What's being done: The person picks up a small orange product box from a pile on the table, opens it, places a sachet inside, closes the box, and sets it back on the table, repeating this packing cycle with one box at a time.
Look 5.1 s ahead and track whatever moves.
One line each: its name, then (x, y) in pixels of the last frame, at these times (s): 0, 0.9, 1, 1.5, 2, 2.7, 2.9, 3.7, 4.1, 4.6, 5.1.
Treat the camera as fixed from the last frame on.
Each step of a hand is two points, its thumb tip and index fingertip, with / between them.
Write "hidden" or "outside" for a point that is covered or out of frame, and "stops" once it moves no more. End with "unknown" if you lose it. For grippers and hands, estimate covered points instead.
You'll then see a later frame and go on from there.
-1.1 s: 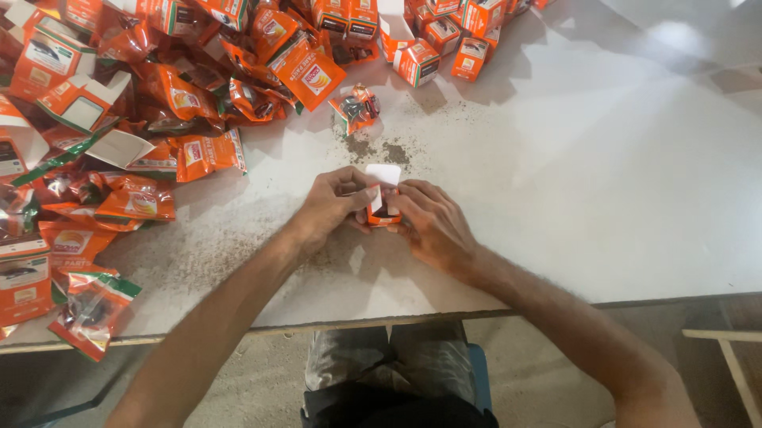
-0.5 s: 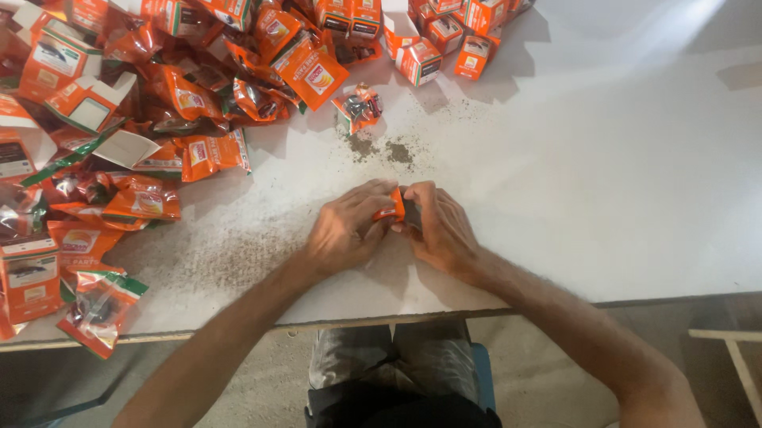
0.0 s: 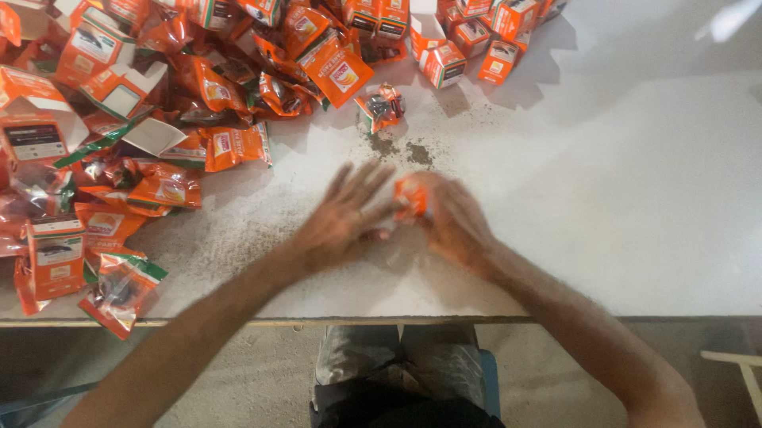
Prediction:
small orange product box: (412, 196) (550, 57) stops
small orange product box: hidden (434, 177) (426, 177) (436, 191) (436, 201) (418, 204) (417, 203) (431, 204) (450, 170) (533, 89) (533, 89)
orange and clear sachet: (380, 108) (380, 108) (390, 108) (381, 148) (423, 209) (413, 206) (409, 208) hidden hidden hidden hidden
left hand: (385, 228)/(395, 193) (422, 168)/(416, 139) (401, 135)/(399, 102) (382, 169)/(380, 155) (417, 221)/(419, 198) (408, 193)/(409, 183) (399, 188)/(406, 187) (401, 216)/(411, 204) (410, 204)/(420, 177) (424, 42)/outside (355, 89)/(345, 37)
right hand: (415, 208)/(421, 164) (423, 209)/(436, 157) (418, 207)/(434, 164) (422, 213)/(428, 188) (410, 232)/(423, 193) (415, 230)/(416, 193) (416, 230)/(418, 201) (413, 227)/(443, 194) (437, 188)/(459, 142) (458, 170)/(488, 126) (429, 197)/(440, 159)

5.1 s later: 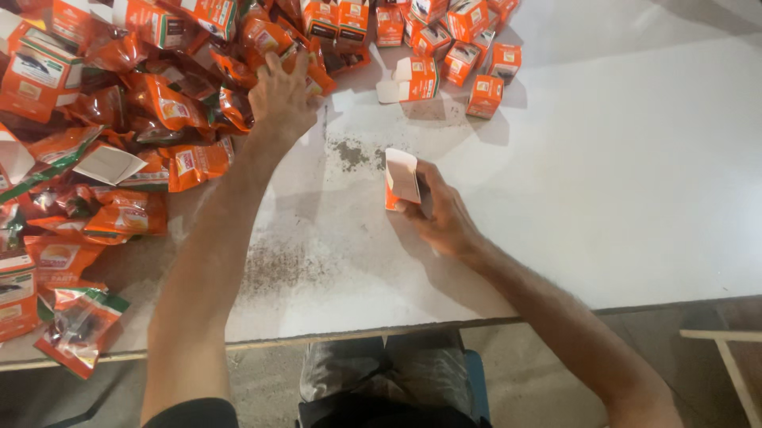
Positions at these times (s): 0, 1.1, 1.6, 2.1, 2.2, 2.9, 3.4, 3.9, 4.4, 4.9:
small orange product box: (401, 184) (398, 205) (384, 204) (385, 205) (383, 207) (399, 209) (429, 154) (518, 108) stops
small orange product box: (417, 78) (417, 78) (417, 78) (417, 78) (417, 78) (417, 78) (417, 78) (459, 157) (407, 175) (413, 205)
orange and clear sachet: (304, 74) (402, 206) (382, 202) (382, 207) hidden hidden hidden hidden hidden hidden
orange and clear sachet: hidden (315, 74) (315, 74) (315, 74) (315, 74) (315, 74) (315, 74) (315, 74) (343, 93) (393, 197)
left hand: (320, 98)/(306, 47) (392, 206)/(390, 198) (379, 192)/(371, 188) (370, 187)/(377, 191) (377, 193)/(381, 191) (382, 220)/(384, 208) (389, 189)/(391, 151) (431, 141)/(459, 120) (342, 123)/(364, 95) (380, 219)/(396, 193)
right hand: (401, 204)/(409, 166) (390, 233)/(389, 192) (394, 230)/(395, 185) (396, 228)/(392, 198) (395, 227)/(396, 202) (392, 226)/(409, 188) (428, 189)/(450, 134) (438, 169)/(467, 121) (408, 199)/(416, 159) (401, 220)/(400, 191)

